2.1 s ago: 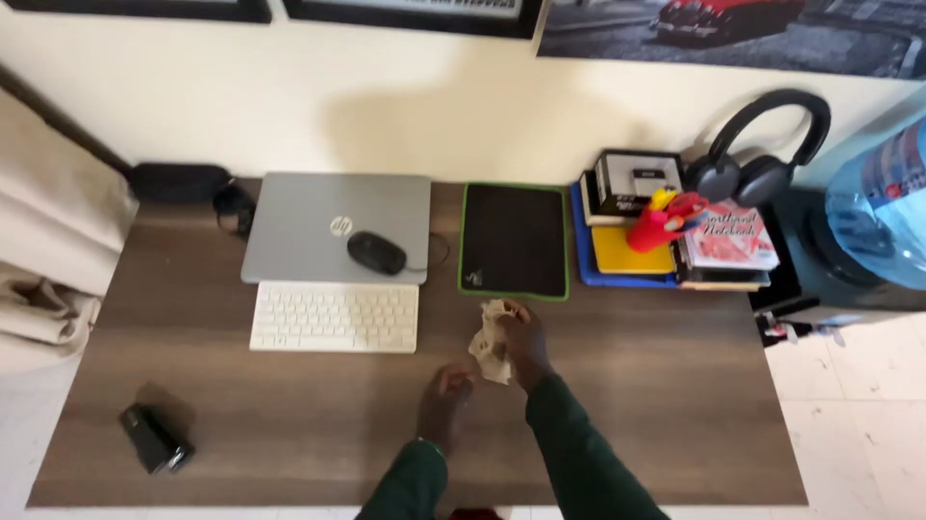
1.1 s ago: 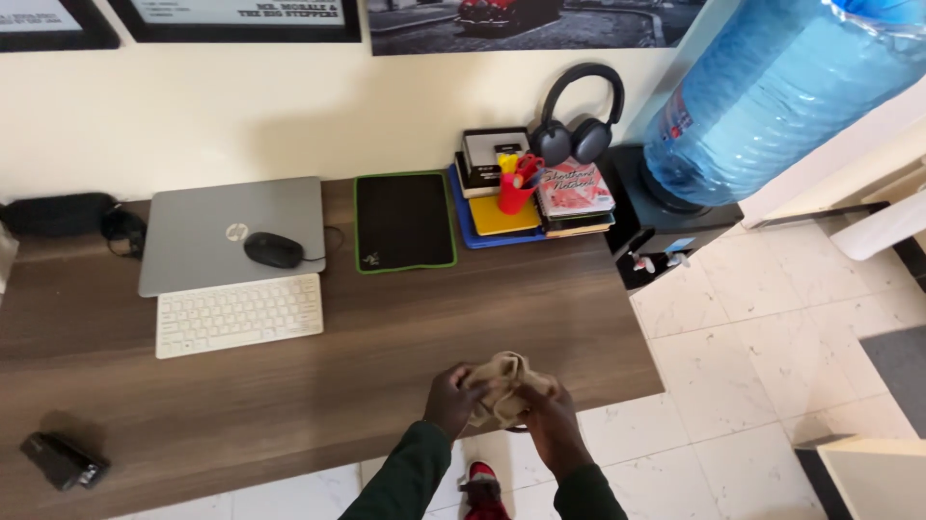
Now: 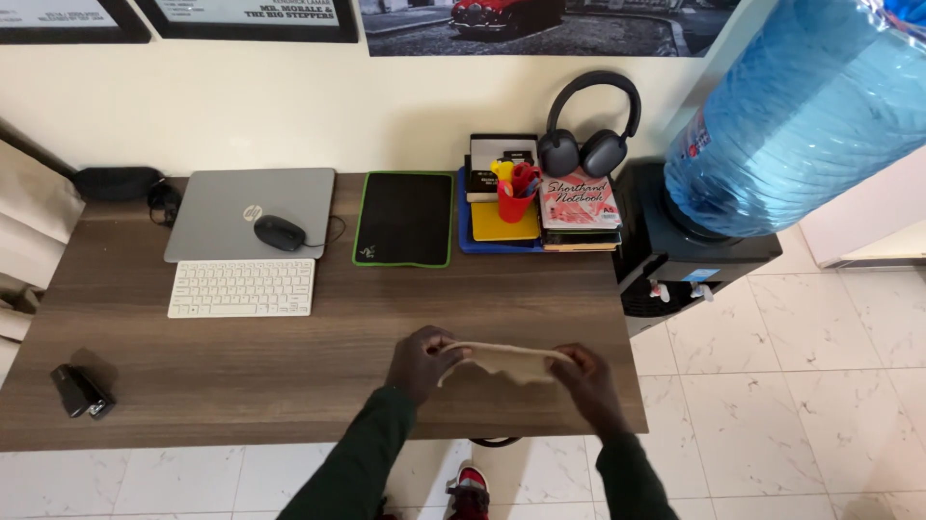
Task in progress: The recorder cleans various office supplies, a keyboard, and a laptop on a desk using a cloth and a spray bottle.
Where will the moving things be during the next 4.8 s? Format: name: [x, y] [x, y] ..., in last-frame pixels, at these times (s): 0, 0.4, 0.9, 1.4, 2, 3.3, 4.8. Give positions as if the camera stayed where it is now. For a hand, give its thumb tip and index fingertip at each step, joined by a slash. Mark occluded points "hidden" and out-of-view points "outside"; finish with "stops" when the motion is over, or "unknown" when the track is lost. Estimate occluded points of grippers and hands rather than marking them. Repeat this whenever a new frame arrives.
beige cloth: [506, 361] [535, 305] [546, 345] [552, 357] [563, 336] [418, 349] [494, 371]
left hand: [467, 353]/[457, 348] [484, 290]/[489, 279] [488, 385]/[490, 372] [455, 343]/[438, 321] [436, 332]/[409, 305] [342, 353]/[339, 340] [356, 389]/[356, 374]
right hand: [552, 362]/[550, 359] [607, 308]/[608, 294] [563, 358]/[566, 340] [528, 344]/[550, 310] [440, 376]/[449, 331] [364, 337]/[391, 302] [438, 349]/[473, 324]

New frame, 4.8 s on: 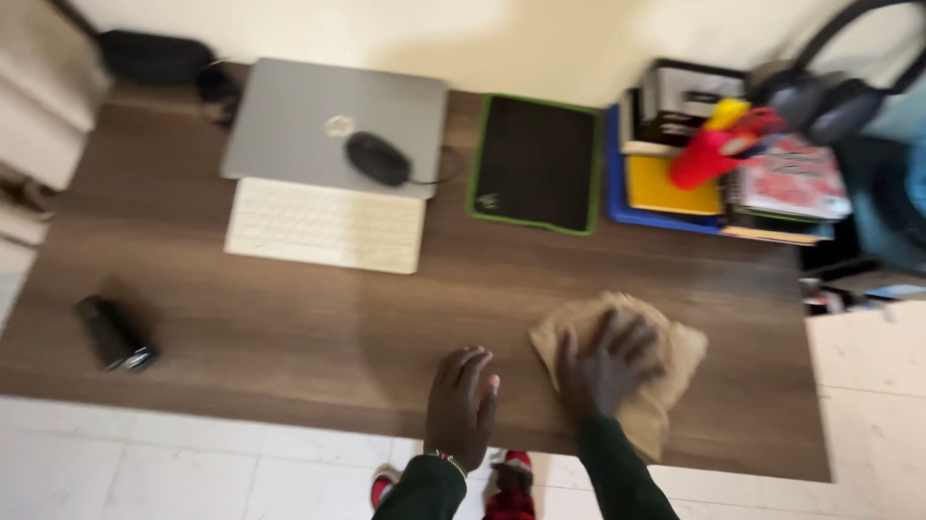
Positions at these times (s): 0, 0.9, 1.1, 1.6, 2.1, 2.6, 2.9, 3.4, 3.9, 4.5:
beige cloth: [619, 364] [589, 302] [700, 313] [653, 372] [420, 357] [309, 339] [323, 342] stops
black mouse pad with green edge: [535, 163] [535, 163] [535, 163] [535, 163] [535, 163] [535, 163] [535, 163] [535, 163] [528, 153] [590, 312]
left hand: [492, 381]/[487, 357] [511, 362]/[499, 339] [565, 369]/[554, 347] [554, 384]/[545, 362] [354, 390]/[343, 373] [271, 371]/[274, 359] [366, 335]/[366, 321] [494, 276]/[487, 263] [500, 256]/[494, 252] [544, 299]/[531, 303]
right hand: [569, 333]/[619, 309] [565, 307]/[584, 259] [675, 312]/[703, 270] [607, 352]/[663, 331] [347, 376]/[366, 326] [294, 361]/[299, 331] [431, 333]/[436, 324] [567, 240]/[543, 253] [563, 185]/[557, 186] [658, 356]/[649, 346]

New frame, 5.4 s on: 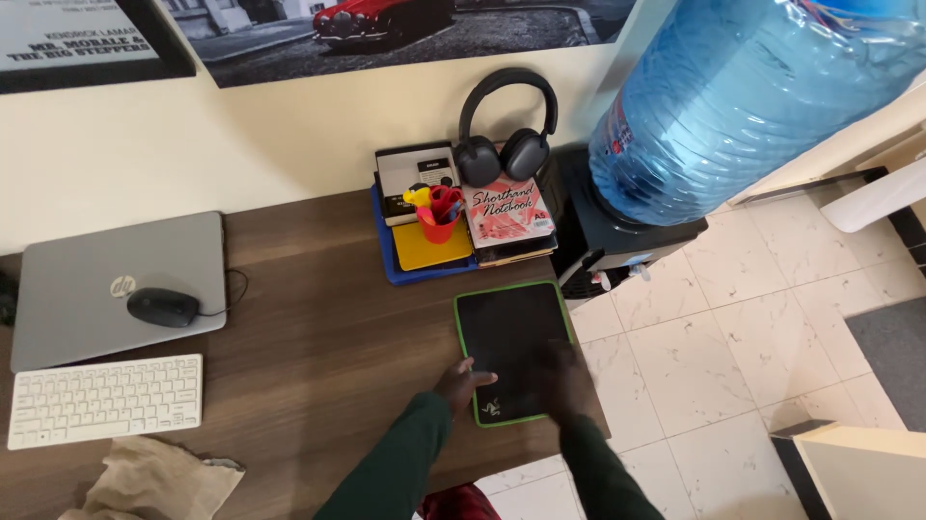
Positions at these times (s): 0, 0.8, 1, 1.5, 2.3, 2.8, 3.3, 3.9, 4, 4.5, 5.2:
beige cloth: [159, 484] [159, 484] [159, 484] [159, 484] [159, 484] [159, 484] [143, 516] outside outside outside outside
black mouse pad with green edge: [517, 351] [522, 339] [488, 289] stops
white keyboard: [106, 400] [106, 400] [106, 400] [106, 400] [105, 393] outside outside outside [139, 508] outside outside
left hand: [492, 375]/[468, 357] [424, 358]/[416, 345] [357, 369]/[352, 358] [221, 427]/[228, 413] [81, 488]/[100, 472] outside outside outside outside outside outside
right hand: [541, 373]/[552, 340] [478, 354]/[492, 324] [413, 362]/[419, 336] [281, 425]/[293, 393] [140, 368]/[157, 365] [10, 417]/[44, 419] [156, 509]/[165, 468] outside outside outside outside

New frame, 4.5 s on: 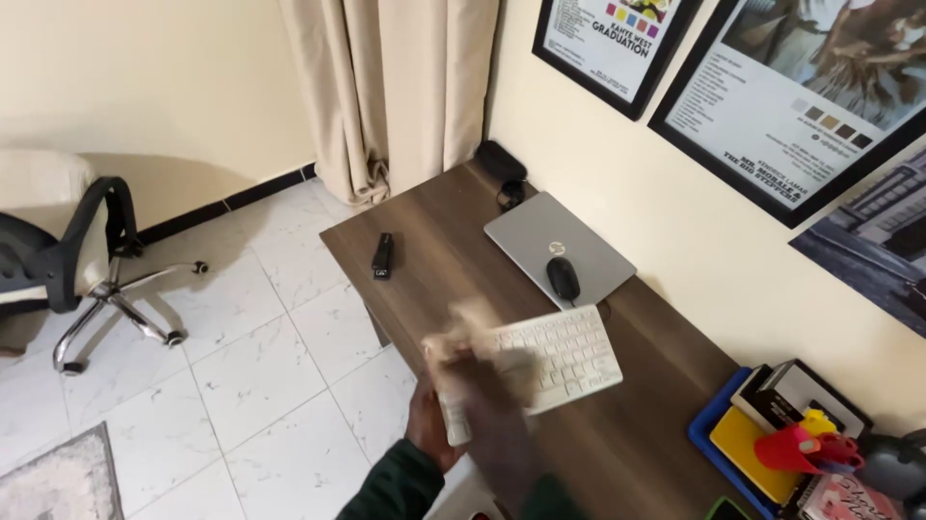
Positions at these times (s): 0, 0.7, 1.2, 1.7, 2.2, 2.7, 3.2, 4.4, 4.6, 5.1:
beige cloth: [475, 354] [462, 391] [453, 364] [366, 408] [396, 378] [465, 373] [407, 358] [368, 409] [464, 404] [470, 382]
white keyboard: [527, 371] [421, 373] [439, 398] [444, 366] [460, 397] [441, 402] [439, 372] [392, 339] [413, 342] [427, 371]
left hand: [426, 356]/[472, 348] [316, 351]/[379, 337] [354, 367]/[407, 353] [327, 355]/[399, 335] [371, 385]/[408, 402] [353, 381]/[407, 362] [339, 373]/[399, 353] [302, 351]/[351, 325] [307, 355]/[364, 332] [431, 376]/[420, 325]
right hand: [459, 403]/[448, 365] [487, 375]/[491, 364] [456, 360]/[456, 355] [357, 401]/[364, 374] [377, 384]/[381, 357] [479, 374]/[491, 357] [381, 396]/[396, 350] [385, 426]/[374, 412] [507, 375]/[485, 368] [460, 352]/[476, 332]

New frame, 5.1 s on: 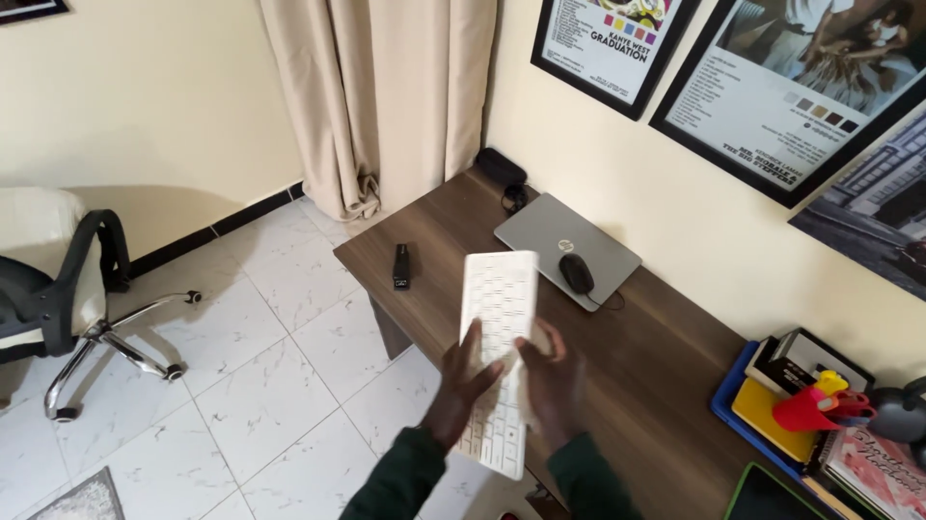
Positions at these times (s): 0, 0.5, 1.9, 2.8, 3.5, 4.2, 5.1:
beige cloth: [535, 368] [503, 325] [522, 302] [511, 389] [522, 359] stops
white keyboard: [495, 361] [488, 393] [504, 401] [441, 346] [517, 361] [698, 508] outside
left hand: [498, 365]/[473, 322] [447, 356]/[482, 357] [476, 374]/[498, 380] [402, 331]/[421, 322] [499, 347]/[495, 330] [636, 483]/[644, 476] outside
right hand: [521, 341]/[529, 323] [469, 375]/[494, 332] [518, 305]/[527, 285] [512, 360]/[511, 360] [528, 365]/[514, 361] outside outside

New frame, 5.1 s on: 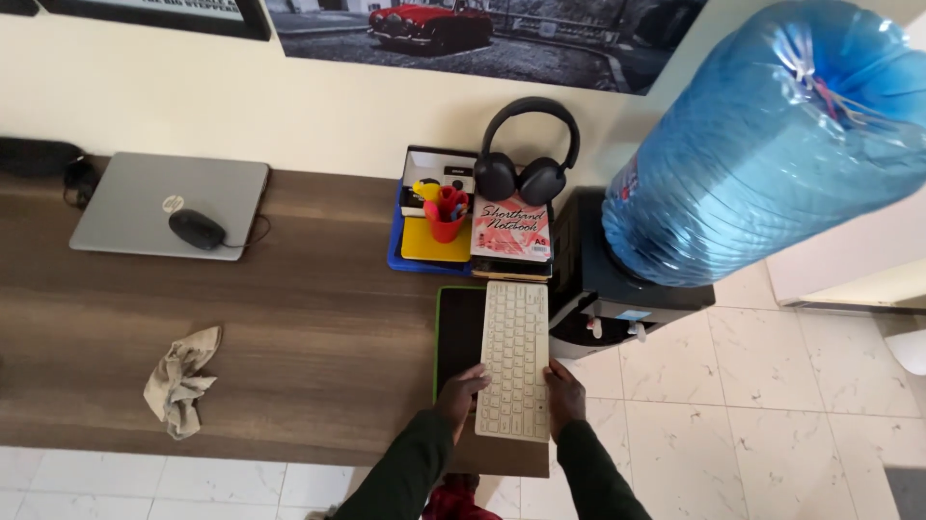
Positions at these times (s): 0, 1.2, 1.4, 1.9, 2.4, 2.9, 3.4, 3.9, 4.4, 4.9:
beige cloth: [181, 380] [181, 380] [181, 380] [165, 377] [166, 377] outside [22, 394] outside outside outside
white keyboard: [514, 361] [491, 361] [491, 361] hidden hidden hidden hidden hidden hidden hidden
left hand: [486, 376]/[487, 367] [287, 413]/[302, 397] [175, 456]/[195, 435] outside outside outside outside outside outside outside
right hand: [547, 370]/[541, 358] [327, 386]/[337, 382] [211, 433]/[213, 411] [99, 449]/[99, 422] [107, 417]/[92, 396] outside outside outside outside outside

